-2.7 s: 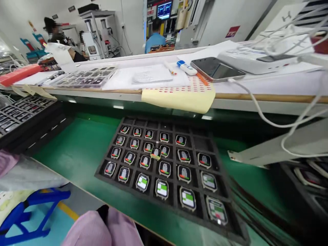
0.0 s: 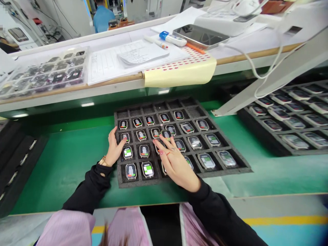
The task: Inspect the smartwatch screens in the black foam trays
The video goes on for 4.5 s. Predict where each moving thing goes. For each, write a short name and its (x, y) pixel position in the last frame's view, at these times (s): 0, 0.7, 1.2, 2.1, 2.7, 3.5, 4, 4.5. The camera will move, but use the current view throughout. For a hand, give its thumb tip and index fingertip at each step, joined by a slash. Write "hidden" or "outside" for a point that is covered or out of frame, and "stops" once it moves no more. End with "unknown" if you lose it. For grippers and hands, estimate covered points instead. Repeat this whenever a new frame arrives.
black foam tray of smartwatches: (171, 139) (171, 139) (171, 139) (171, 139) (171, 139) (165, 141) (158, 151) (154, 151)
right hand: (160, 152)/(151, 142) (176, 158)/(164, 148) (172, 164)/(160, 155) (148, 184)/(136, 171) (205, 154)/(188, 144) (196, 155)/(184, 154) (221, 166)/(218, 146) (226, 150)/(210, 137)

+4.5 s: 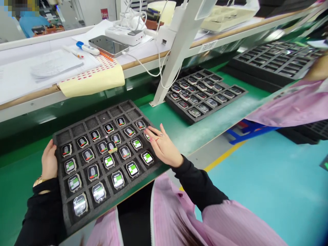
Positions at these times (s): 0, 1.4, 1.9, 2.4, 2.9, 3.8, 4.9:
right hand: (150, 138)/(142, 130) (148, 125)/(142, 127) (146, 126)/(140, 127) (125, 143)/(117, 143) (119, 147)/(113, 146) (105, 159)/(100, 151) (95, 178)/(86, 177)

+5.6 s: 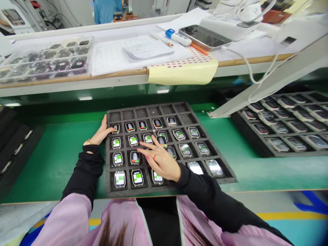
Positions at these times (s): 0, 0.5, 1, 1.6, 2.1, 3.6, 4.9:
square smartwatch body: (116, 128) (116, 128) (115, 128) (116, 127) (118, 125) (122, 128) (123, 128)
right hand: (147, 155)/(135, 151) (137, 134)/(132, 129) (141, 126)/(134, 124) (161, 113)/(151, 111) (145, 117)/(143, 122) (139, 125)/(139, 128) (138, 135)/(134, 123)

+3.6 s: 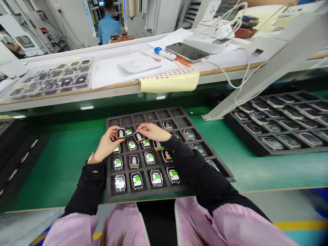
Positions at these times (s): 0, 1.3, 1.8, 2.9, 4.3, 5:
square smartwatch body: (139, 136) (136, 131) (136, 132) (136, 131) (142, 129) (142, 129)
left hand: (124, 140)/(120, 130) (127, 139)/(121, 130) (127, 140)/(121, 130) (127, 140)/(121, 130) (123, 136)/(116, 128) (118, 136)/(115, 129)
right hand: (137, 130)/(137, 133) (136, 139)/(132, 128) (136, 140)/(132, 129) (137, 136)/(132, 127) (159, 117)/(156, 113) (163, 131)/(155, 131)

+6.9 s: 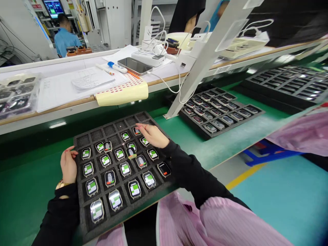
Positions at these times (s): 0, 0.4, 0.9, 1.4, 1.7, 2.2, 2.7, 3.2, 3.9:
square smartwatch body: (108, 146) (108, 146) (108, 146) (108, 146) (108, 146) (108, 146) (108, 146) (108, 147) (117, 139)
right hand: (139, 126)/(133, 126) (143, 134)/(136, 132) (150, 138)/(137, 136) (156, 172)/(144, 164) (154, 171)/(141, 164) (123, 193)/(111, 193) (117, 175)/(111, 167) (116, 157)/(109, 145) (117, 144)/(112, 133)

